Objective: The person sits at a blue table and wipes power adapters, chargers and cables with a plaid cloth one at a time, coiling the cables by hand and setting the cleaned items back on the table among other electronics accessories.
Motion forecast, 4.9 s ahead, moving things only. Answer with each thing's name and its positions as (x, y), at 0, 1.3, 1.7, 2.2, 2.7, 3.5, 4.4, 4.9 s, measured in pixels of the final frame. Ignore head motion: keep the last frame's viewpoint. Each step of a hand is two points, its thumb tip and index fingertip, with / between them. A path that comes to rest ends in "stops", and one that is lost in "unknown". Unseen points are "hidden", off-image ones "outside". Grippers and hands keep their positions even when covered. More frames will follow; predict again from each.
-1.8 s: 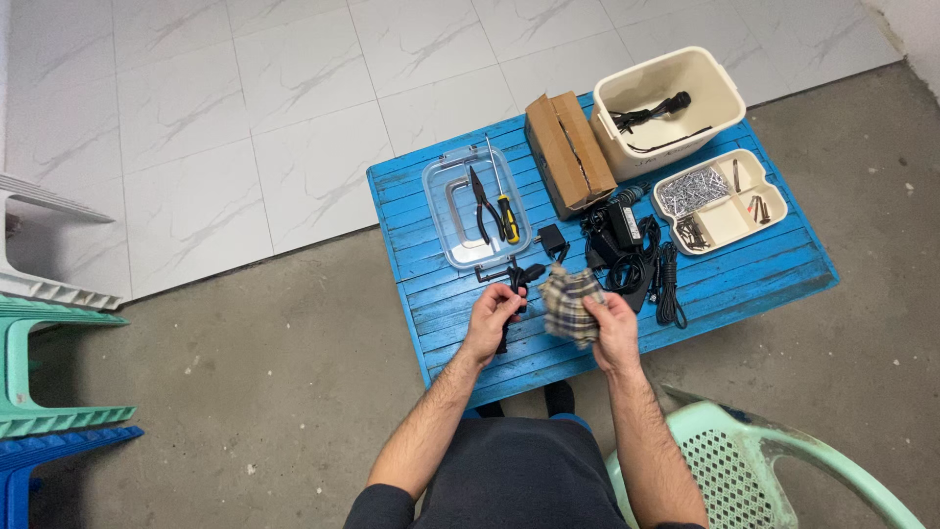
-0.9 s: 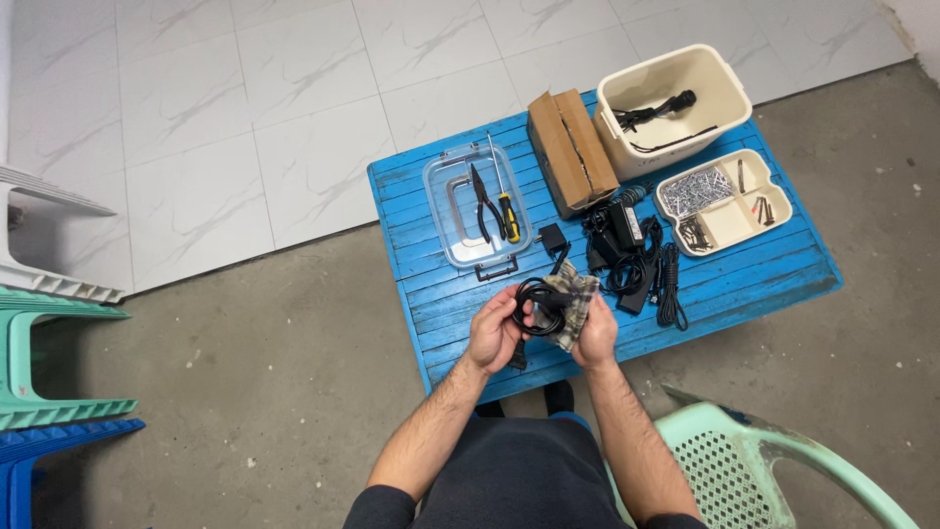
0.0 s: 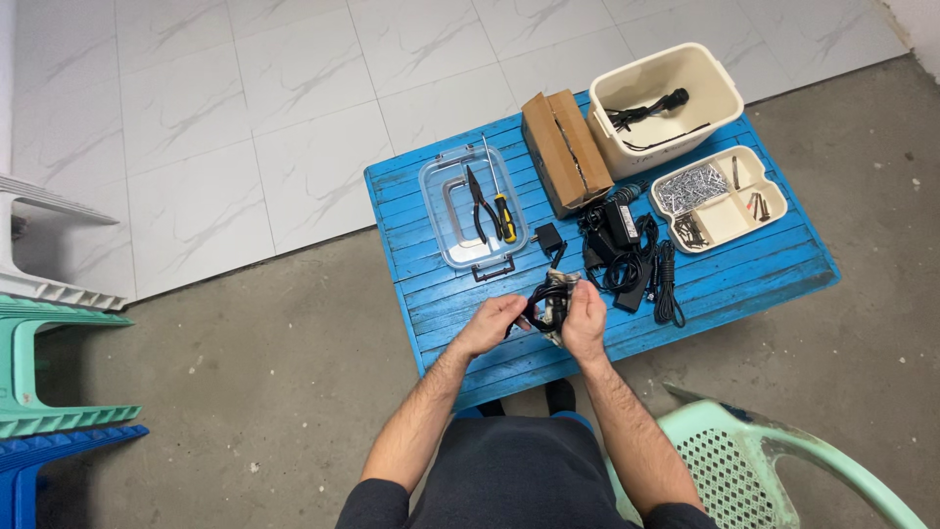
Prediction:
plaid cloth: (560, 300) (584, 287) (569, 284) (593, 278) (630, 239) (608, 265) (653, 253) (590, 274)
coiled black power cord: (545, 306) (528, 291) (550, 311) (579, 308) (614, 273) (578, 267) (584, 298) (581, 304)
left hand: (527, 300)/(537, 312) (505, 286)/(517, 292) (546, 294)/(554, 294) (572, 289)/(582, 299) (590, 262)/(607, 269) (544, 269)/(579, 249) (586, 271)/(582, 269) (578, 286)/(582, 270)
right hand: (580, 286)/(561, 289) (615, 292)/(603, 288) (578, 311)/(579, 275) (622, 270)/(601, 275) (652, 206)/(621, 221) (623, 277)/(612, 257) (670, 249)/(650, 231) (591, 280)/(581, 271)

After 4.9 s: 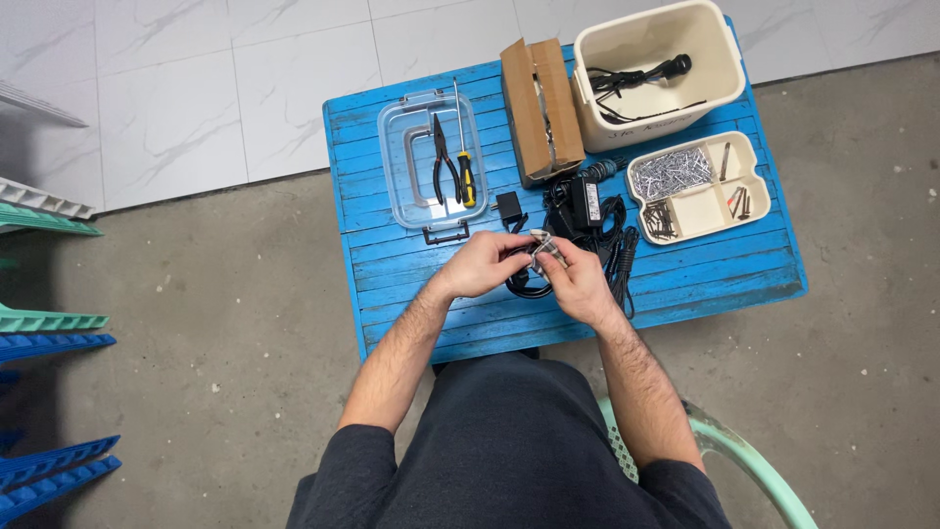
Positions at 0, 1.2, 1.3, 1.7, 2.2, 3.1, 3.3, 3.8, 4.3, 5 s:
plaid cloth: (543, 248) (544, 242) (550, 241) (558, 246) (565, 253) (572, 228) (612, 236) (577, 238) (565, 238) (553, 275)
coiled black power cord: (527, 279) (528, 257) (523, 254) (534, 270) (544, 270) (540, 258) (537, 243) (551, 244) (541, 248) (541, 252)
left hand: (526, 260)/(536, 243) (528, 251)/(532, 233) (532, 255)/(530, 239) (525, 257)/(537, 269) (531, 271)/(546, 271) (518, 254)/(538, 252) (509, 237)/(528, 233) (537, 258)/(552, 248) (532, 248)/(541, 250) (541, 272)/(548, 262)
right hand: (542, 256)/(536, 243) (544, 246)/(543, 236) (547, 249)/(546, 236) (560, 252)/(560, 232) (582, 258)/(562, 241) (596, 220)/(568, 220) (656, 229)/(633, 210) (582, 235)/(569, 235) (564, 241)/(564, 236) (569, 247)/(555, 255)

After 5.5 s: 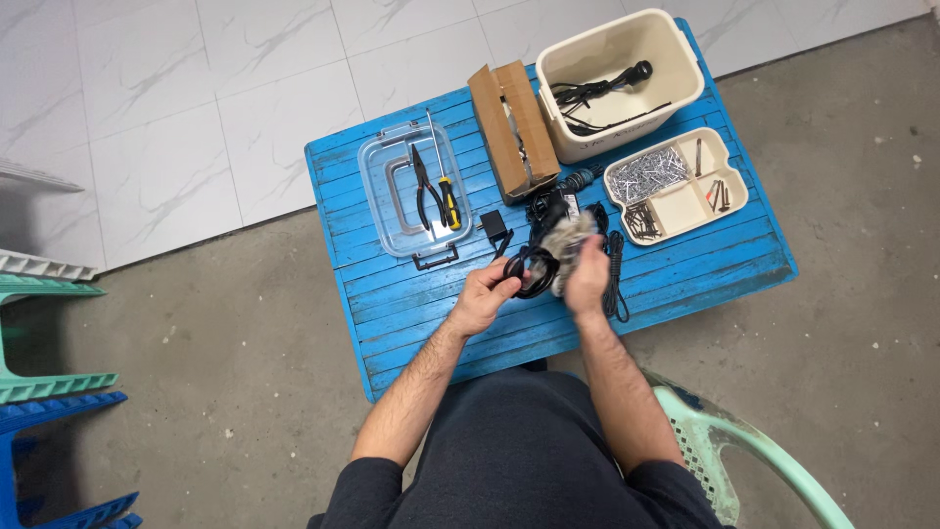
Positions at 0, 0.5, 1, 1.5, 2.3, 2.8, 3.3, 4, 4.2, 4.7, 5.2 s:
plaid cloth: (568, 241) (517, 300) (601, 225) (567, 247) (543, 256) (578, 247) (537, 284) (542, 323) (550, 326) (473, 342) (512, 292)
coiled black power cord: (532, 272) (507, 307) (520, 293) (534, 287) (521, 257) (521, 253) (524, 258) (528, 298) (516, 307) (480, 358) (471, 348)
left hand: (520, 282)/(530, 277) (529, 332)/(529, 321) (530, 319)/(528, 309) (526, 315)/(533, 304) (500, 260)/(513, 263) (514, 259)/(521, 260) (524, 267)/(530, 265) (512, 301)/(522, 304) (501, 302)/(508, 309) (493, 363)/(477, 354) (475, 350)/(458, 348)
right hand: (600, 237)/(569, 238) (521, 287)/(532, 292) (642, 211)/(609, 197) (576, 251)/(566, 242) (562, 257)/(552, 241) (595, 242)/(576, 230) (533, 286)/(534, 290) (561, 295)/(542, 289) (579, 299)/(555, 305) (484, 337)/(496, 345) (540, 283)/(514, 276)

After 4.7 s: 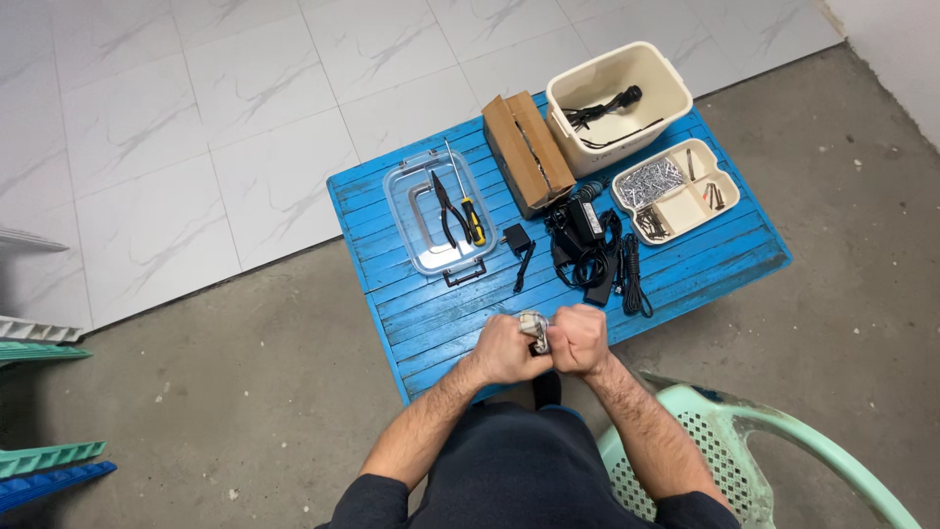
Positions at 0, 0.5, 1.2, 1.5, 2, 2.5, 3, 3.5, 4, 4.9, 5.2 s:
plaid cloth: (535, 329) (558, 283) (603, 277) (538, 316) (570, 279) (551, 249) (555, 235) (531, 240) (537, 250) (537, 275) (596, 238)
coiled black power cord: (535, 348) (526, 339) (511, 298) (522, 308) (526, 295) (524, 271) (518, 258) (506, 251) (513, 263) (520, 302) (516, 278)
left hand: (549, 351)/(532, 345) (532, 339)/(511, 342) (499, 290)/(499, 304) (519, 301)/(522, 310) (514, 288)/(514, 301) (522, 262)/(518, 277) (511, 252)/(510, 265) (506, 254)/(507, 261) (509, 258)/(507, 269) (526, 294)/(519, 294) (504, 260)/(506, 277)
right hand: (548, 321)/(554, 331) (586, 270)/(557, 269) (644, 270)/(622, 258) (554, 308)/(537, 300) (592, 281)/(568, 273) (561, 257)/(553, 258) (562, 245)/(548, 256) (534, 251)/(537, 263) (546, 265)/(536, 266) (538, 286)/(540, 284) (614, 249)/(600, 261)

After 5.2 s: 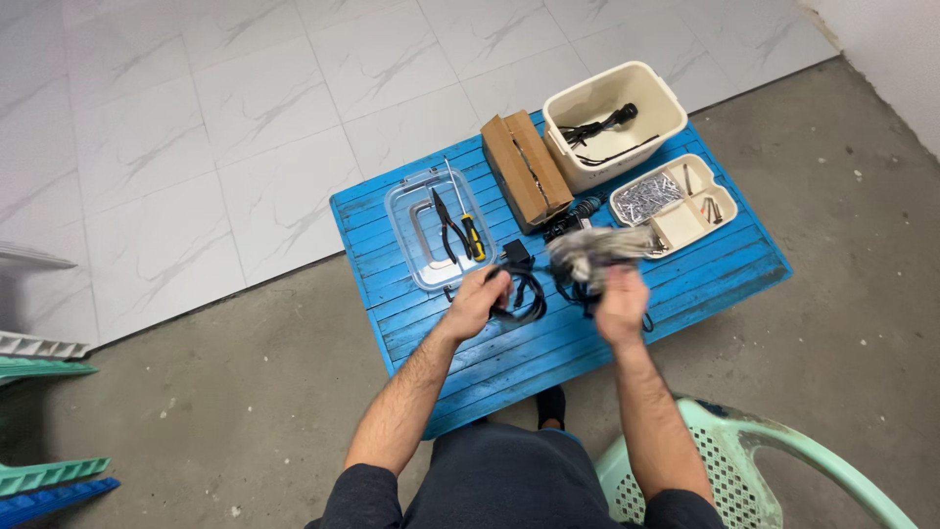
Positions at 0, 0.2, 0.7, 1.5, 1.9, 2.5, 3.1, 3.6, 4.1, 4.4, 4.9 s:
plaid cloth: (596, 254) (609, 272) (551, 273) (580, 286) (571, 299) (581, 279) (599, 288) (548, 321) (543, 309) (564, 305) (579, 298)
coiled black power cord: (517, 294) (513, 270) (520, 281) (527, 309) (538, 317) (550, 308) (533, 269) (540, 269) (534, 264) (539, 271) (523, 263)
left hand: (505, 275)/(507, 293) (506, 258)/(516, 269) (538, 297)/(548, 280) (526, 298)/(508, 303) (537, 309)/(522, 313) (536, 292)/(541, 303) (513, 267)/(524, 275) (522, 272)/(537, 279) (512, 267)/(526, 274) (514, 271)/(531, 279) (499, 265)/(515, 273)
right hand: (615, 265)/(601, 277) (622, 285)/(611, 264) (552, 276)/(549, 264) (596, 289)/(575, 270) (587, 286)/(578, 286) (603, 273)/(583, 258) (622, 291)/(599, 276) (561, 296)/(556, 298) (547, 305)/(552, 298) (587, 280)/(567, 285) (614, 282)/(593, 279)

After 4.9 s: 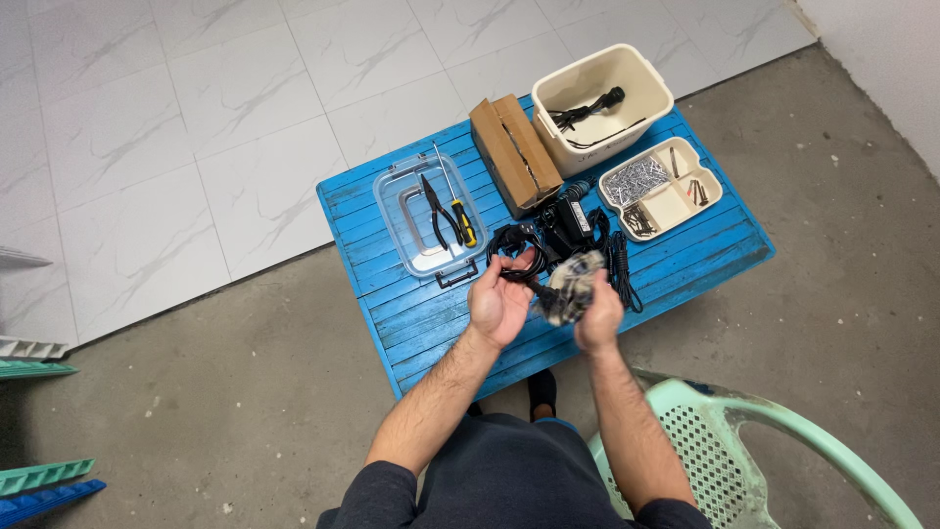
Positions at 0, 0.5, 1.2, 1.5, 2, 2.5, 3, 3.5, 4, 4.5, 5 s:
plaid cloth: (571, 285) (535, 301) (528, 279) (549, 285) (534, 305) (541, 296) (546, 288) (552, 259) (603, 261) (537, 283) (534, 286)
coiled black power cord: (515, 253) (510, 247) (497, 245) (500, 247) (514, 255) (513, 258) (507, 262) (520, 274) (517, 274) (536, 314) (538, 318)
left hand: (492, 255)/(508, 263) (485, 251)/(500, 258) (469, 251)/(485, 258) (474, 251)/(488, 260) (488, 259)/(505, 264) (488, 265)/(505, 269) (483, 264)/(501, 270) (504, 270)/(521, 260) (507, 274)/(512, 277) (542, 308)/(530, 307) (539, 302)/(536, 306)
right hand: (605, 268)/(585, 266) (544, 279)/(545, 291) (536, 295)/(542, 272) (564, 273)/(562, 269) (540, 291)/(540, 291) (545, 302)/(545, 291) (546, 304)/(544, 288) (573, 268)/(549, 249) (633, 265)/(613, 248) (548, 263)/(541, 286) (551, 284)/(540, 269)

